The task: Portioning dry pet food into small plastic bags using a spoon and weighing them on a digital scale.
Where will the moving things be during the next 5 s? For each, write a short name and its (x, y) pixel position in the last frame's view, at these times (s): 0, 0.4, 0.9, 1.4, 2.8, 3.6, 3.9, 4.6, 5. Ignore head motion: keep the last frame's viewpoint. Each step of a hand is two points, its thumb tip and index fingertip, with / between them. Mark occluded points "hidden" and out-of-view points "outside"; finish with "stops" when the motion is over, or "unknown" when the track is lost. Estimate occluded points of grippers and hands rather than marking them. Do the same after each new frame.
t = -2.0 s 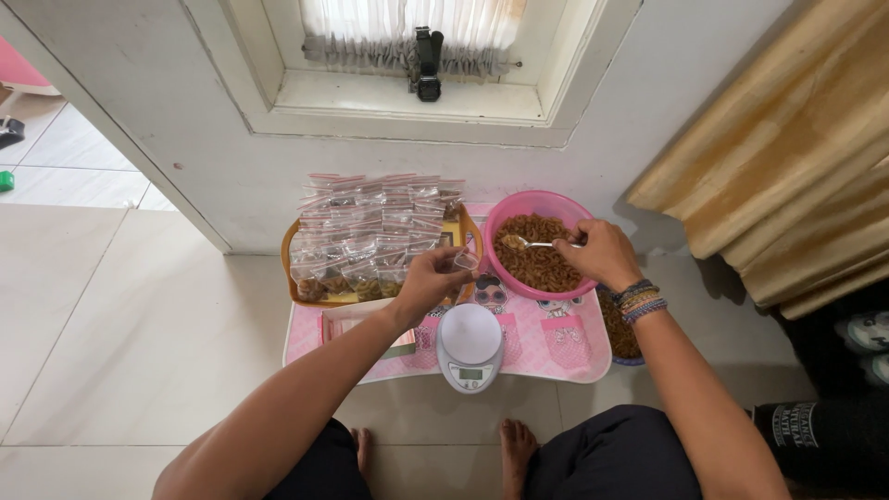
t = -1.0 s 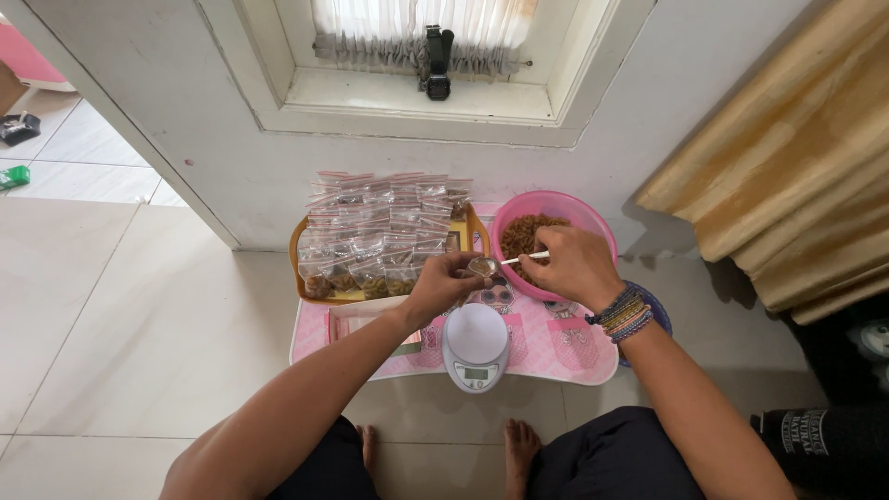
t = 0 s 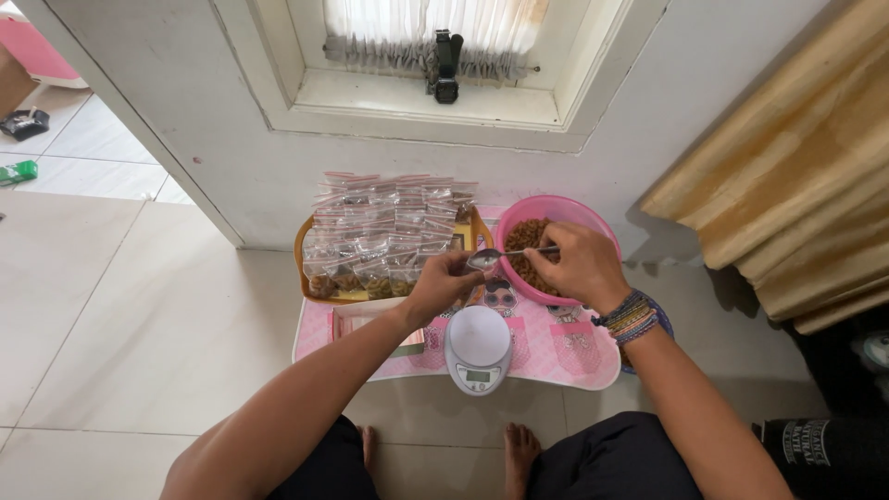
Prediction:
metal spoon: (515, 253) (551, 247) (558, 268) (555, 269) (556, 279) (555, 264) (543, 227) (506, 250) (507, 238)
small clear zip bag: (476, 267) (458, 259) (455, 254) (456, 257) (465, 259) stops
left hand: (489, 278)/(485, 261) (469, 267)/(462, 246) (463, 244)/(466, 245) (464, 246)/(462, 241) (473, 272)/(475, 261) (482, 272)/(478, 268) (480, 271)/(476, 273) (482, 272)/(480, 274) (475, 269)/(473, 274)
right hand: (530, 254)/(550, 254) (569, 252)/(579, 252) (579, 271)/(584, 281) (575, 281)/(581, 286) (549, 252)/(555, 243) (571, 274)/(572, 272) (564, 240)/(565, 235) (525, 255)/(531, 255) (531, 247)/(534, 245)

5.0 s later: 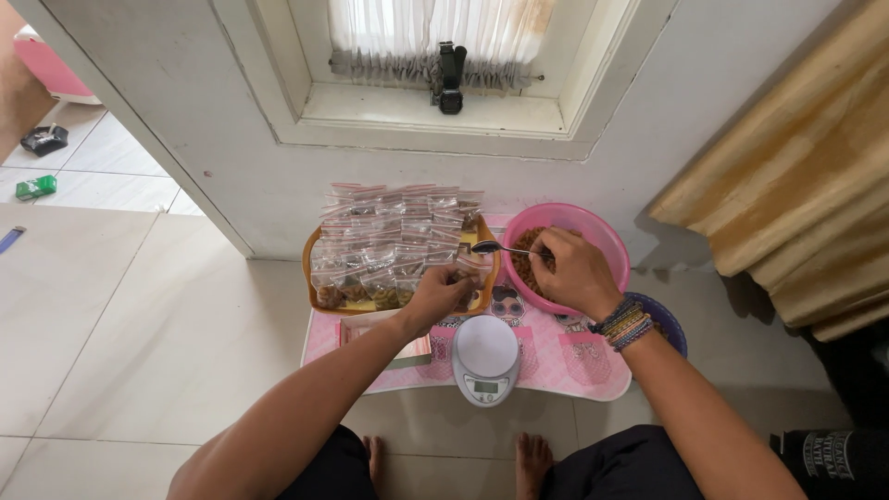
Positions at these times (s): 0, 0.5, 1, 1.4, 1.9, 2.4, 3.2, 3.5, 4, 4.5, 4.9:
metal spoon: (510, 250) (505, 259) (510, 274) (518, 270) (562, 263) (560, 287) hidden hidden hidden hidden hidden
small clear zip bag: (471, 274) (475, 274) (477, 281) (479, 285) (477, 276) (469, 268) (485, 281) (485, 275) (488, 276) (487, 273) (488, 268)
left hand: (478, 281)/(477, 285) (479, 283)/(481, 283) (481, 289)/(485, 292) (482, 297)/(485, 296) (480, 309)/(483, 290) (480, 298)/(479, 276) (491, 307)/(490, 293) (493, 295)/(491, 284) (496, 283)/(499, 277) (500, 286)/(503, 268) (499, 288)/(499, 269)
right hand: (534, 258)/(538, 257) (532, 264)/(536, 264) (530, 277)/(537, 276) (532, 276)/(543, 273) (577, 269)/(584, 274) (578, 288)/(589, 299) (499, 272)/(498, 268) (502, 271)/(501, 267) (504, 270)/(503, 266) (502, 266)/(500, 260) (508, 261)/(505, 257)

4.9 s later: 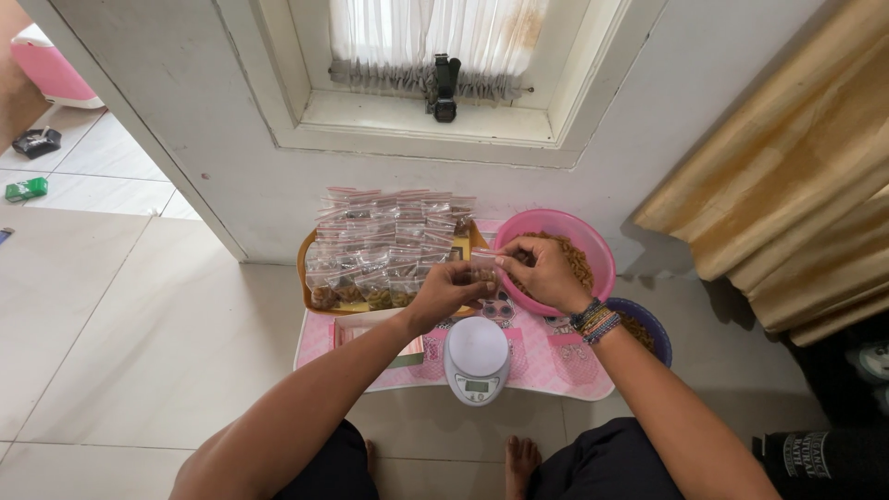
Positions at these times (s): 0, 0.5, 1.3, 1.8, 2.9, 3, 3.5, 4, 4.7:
metal spoon: hidden hidden hidden hidden (551, 281) (554, 276) (530, 243) (493, 268) (503, 278)
small clear zip bag: (482, 269) (488, 268) (483, 270) (480, 273) (463, 266) (461, 264) (466, 267) (471, 274) (472, 280)
left hand: (493, 289)/(492, 271) (494, 293)/(493, 274) (493, 285)/(495, 277) (487, 280)/(488, 274) (482, 282)/(473, 266) (485, 275)/(471, 265) (477, 273)/(468, 268) (482, 285)/(475, 274) (496, 296)/(479, 287)
right hand: (501, 262)/(498, 258) (506, 255)/(503, 251) (499, 260)/(498, 256) (503, 265)/(501, 259) (566, 296)/(571, 293) (574, 288)/(578, 285) (554, 254)/(555, 252) (510, 268)/(522, 271) (514, 282)/(527, 283)

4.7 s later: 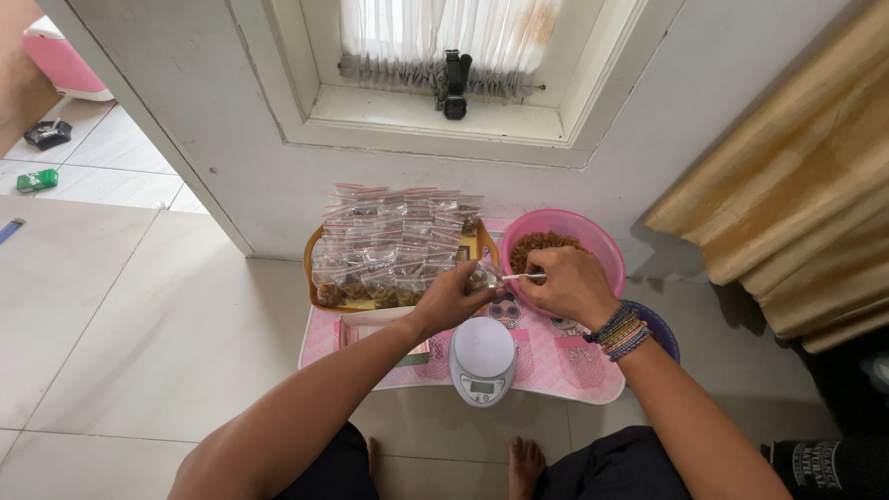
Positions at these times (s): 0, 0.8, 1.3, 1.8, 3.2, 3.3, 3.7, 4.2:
metal spoon: (513, 276) (522, 267) (545, 254) (566, 285) hidden hidden hidden hidden
small clear zip bag: (482, 278) (484, 274) (479, 269) (481, 260) (496, 279) (494, 278) (492, 280) (498, 271)
left hand: (506, 295)/(488, 285) (498, 296)/(484, 280) (496, 293)/(487, 271) (488, 284)/(485, 261) (503, 287)/(508, 280) (501, 285)/(506, 279) (501, 286)/(503, 283) (502, 285)/(504, 287)
right hand: (524, 281)/(538, 282) (531, 274)/(545, 270) (555, 261)/(569, 264) (575, 296)/(586, 299) (513, 268)/(512, 262) (514, 271)/(512, 263) (514, 269)/(511, 264) (519, 263)/(517, 257)

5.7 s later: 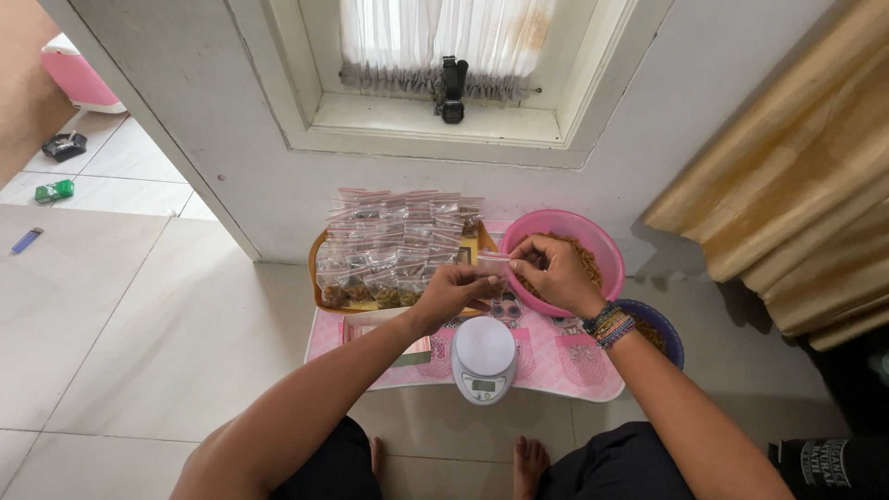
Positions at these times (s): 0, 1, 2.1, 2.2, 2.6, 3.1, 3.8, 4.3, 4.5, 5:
small clear zip bag: (493, 271) (490, 277) (490, 285) (490, 285) (490, 287) (495, 293) (498, 289) (491, 269) (494, 254) (486, 208)
left hand: (496, 282)/(500, 274) (498, 288)/(500, 279) (500, 292)/(502, 281) (501, 293)/(503, 281) (501, 292)/(503, 284) (504, 298)/(509, 294) (506, 305)/(510, 293) (495, 292)/(491, 268) (483, 288)/(471, 257) (422, 291)/(420, 285)
right hand: (513, 265)/(512, 259) (506, 273)/(510, 268) (502, 276)/(503, 274) (500, 275)/(502, 273) (495, 279)/(500, 276) (491, 285)/(494, 281) (498, 269)/(498, 268) (496, 265)/(497, 269) (507, 249)/(505, 252) (495, 203)/(491, 202)

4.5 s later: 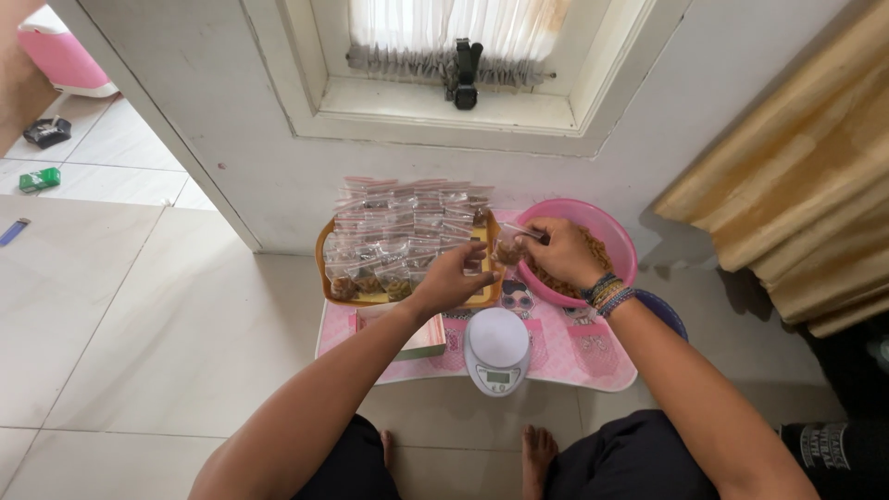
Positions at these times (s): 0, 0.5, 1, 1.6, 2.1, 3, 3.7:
small clear zip bag: (511, 244) (498, 197) (479, 212) stops
left hand: (499, 279)/(485, 247) (437, 283)/(434, 276) (408, 338)/(403, 323) (400, 329)/(405, 323) (397, 318)/(402, 323) (393, 321)/(398, 319) (389, 320)/(395, 314)
right hand: (524, 239)/(522, 241) (508, 191)/(504, 190) (486, 214)/(483, 214) (482, 215)/(490, 210) (474, 228)/(480, 216) (473, 223)/(482, 216) (489, 202)/(489, 188)

